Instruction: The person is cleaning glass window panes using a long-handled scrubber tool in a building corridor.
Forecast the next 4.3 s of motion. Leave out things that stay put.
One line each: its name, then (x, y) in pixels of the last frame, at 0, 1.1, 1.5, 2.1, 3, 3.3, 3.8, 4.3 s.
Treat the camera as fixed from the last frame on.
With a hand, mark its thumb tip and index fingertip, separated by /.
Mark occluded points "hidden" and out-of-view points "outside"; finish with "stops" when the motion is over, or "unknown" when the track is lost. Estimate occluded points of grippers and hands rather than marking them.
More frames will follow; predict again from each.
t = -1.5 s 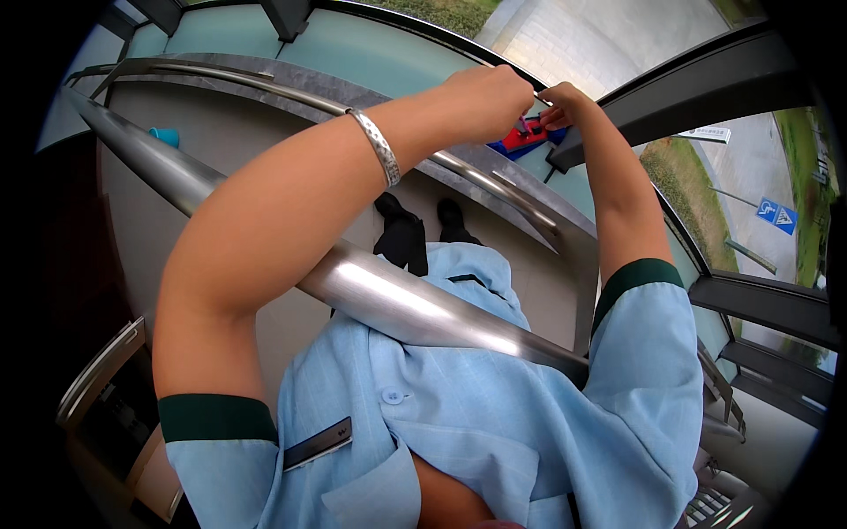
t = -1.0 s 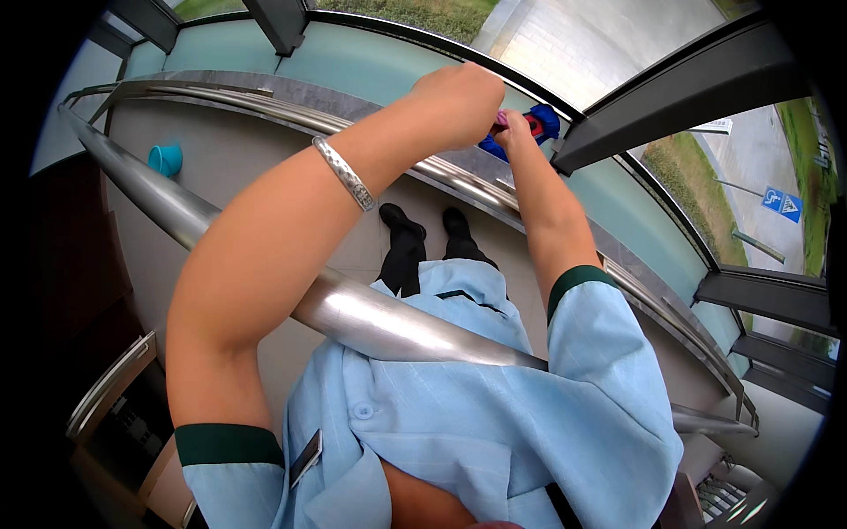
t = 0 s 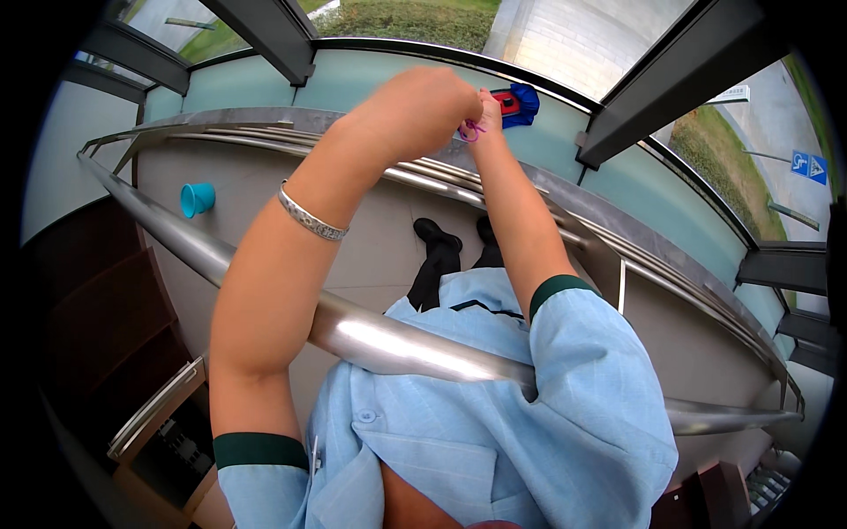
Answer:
long-handled mop with red and blue head: (490, 108) (402, 139) (352, 93) (304, 74) (304, 79) (292, 83) (201, 253) (193, 340)
left hand: (443, 122)/(466, 119) (105, 332)/(105, 287) (246, 125)/(248, 115) (346, 49)/(340, 48) (368, 78)/(335, 75) (356, 108)/(299, 121) (223, 292)/(213, 296) (218, 379)/(210, 375)
right hand: (468, 92)/(480, 84) (520, 107)/(508, 111) (467, 62)/(459, 59) outside/(416, 21) outside/(450, 8) outside (325, 164)/(274, 110) (270, 299)/(191, 260)

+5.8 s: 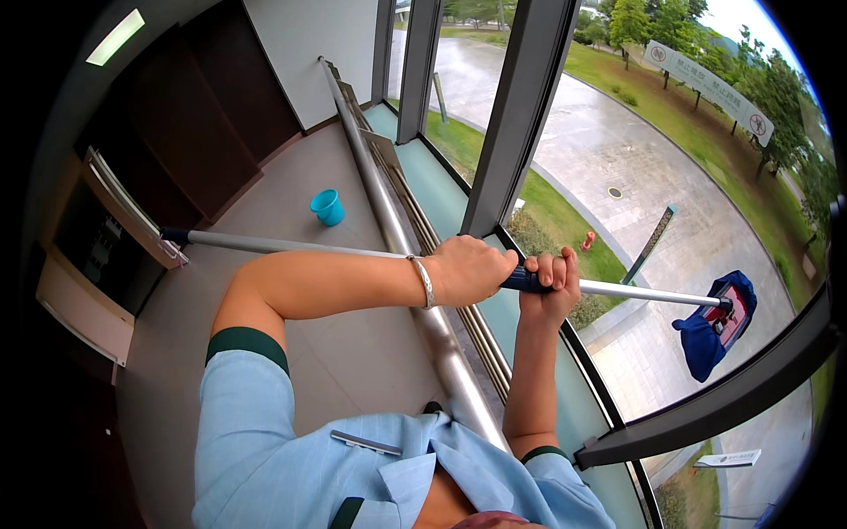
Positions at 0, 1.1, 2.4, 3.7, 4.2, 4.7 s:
long-handled mop with red and blue head: (496, 274) (531, 320) (558, 351) (499, 257) (496, 241) (467, 226)
left hand: (492, 286)/(491, 268) (459, 256)/(480, 230) (576, 372)/(557, 354) (483, 248)/(477, 234) (453, 194)/(451, 184) (429, 165)/(422, 161)
right hand: (576, 255)/(569, 252) (572, 353)/(567, 355) (557, 345)/(554, 349) (504, 261)/(501, 261) (505, 263)/(504, 266) (494, 277)/(495, 273)

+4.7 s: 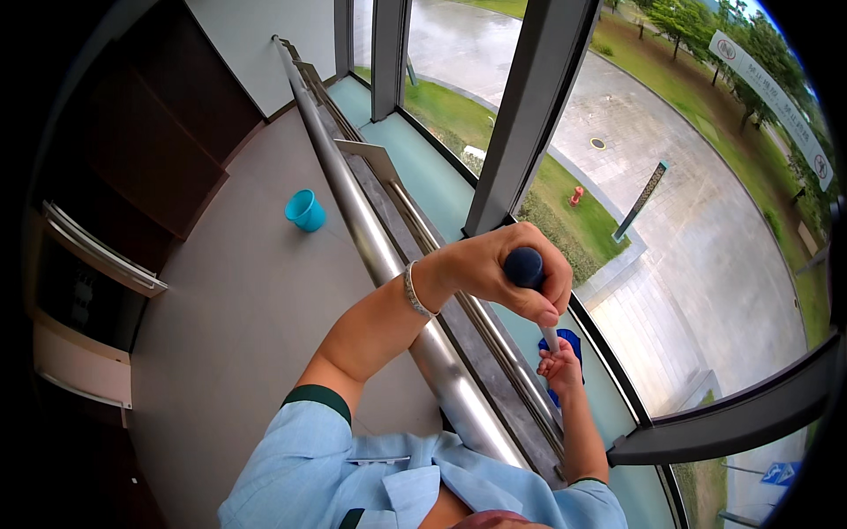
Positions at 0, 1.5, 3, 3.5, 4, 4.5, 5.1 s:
long-handled mop with red and blue head: (547, 328) (540, 266) (521, 132) (524, 141) (536, 155) stops
left hand: (550, 332)/(526, 306) (556, 256)/(530, 241) (573, 93)/(562, 90) (584, 95)/(576, 92) (610, 125)/(599, 123) (604, 117)/(593, 114) (608, 127)/(598, 124)
right hand: (556, 349)/(555, 341) (519, 291)/(523, 286) (497, 131)/(457, 123) (446, 176)/(368, 180) (444, 190)/(397, 171) (433, 192)/(391, 176) (441, 202)/(390, 189)

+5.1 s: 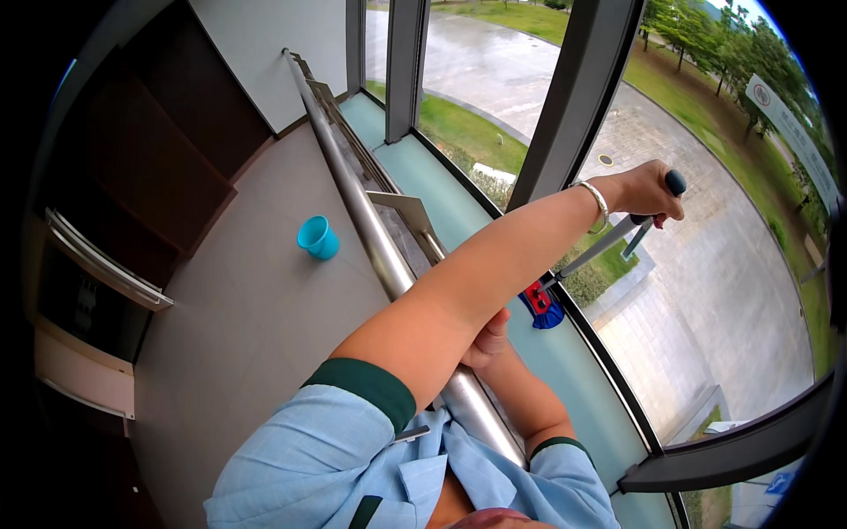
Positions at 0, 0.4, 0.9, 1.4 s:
long-handled mop with red and blue head: (600, 246) (581, 249) (571, 260) (549, 256)
left hand: (679, 219)/(670, 215) (647, 230)/(632, 223) (628, 265)/(603, 254) (595, 236)/(577, 231)
right hand: (514, 308)/(455, 288) (577, 268)/(598, 262) (540, 258)/(546, 255) (529, 258)/(536, 267)

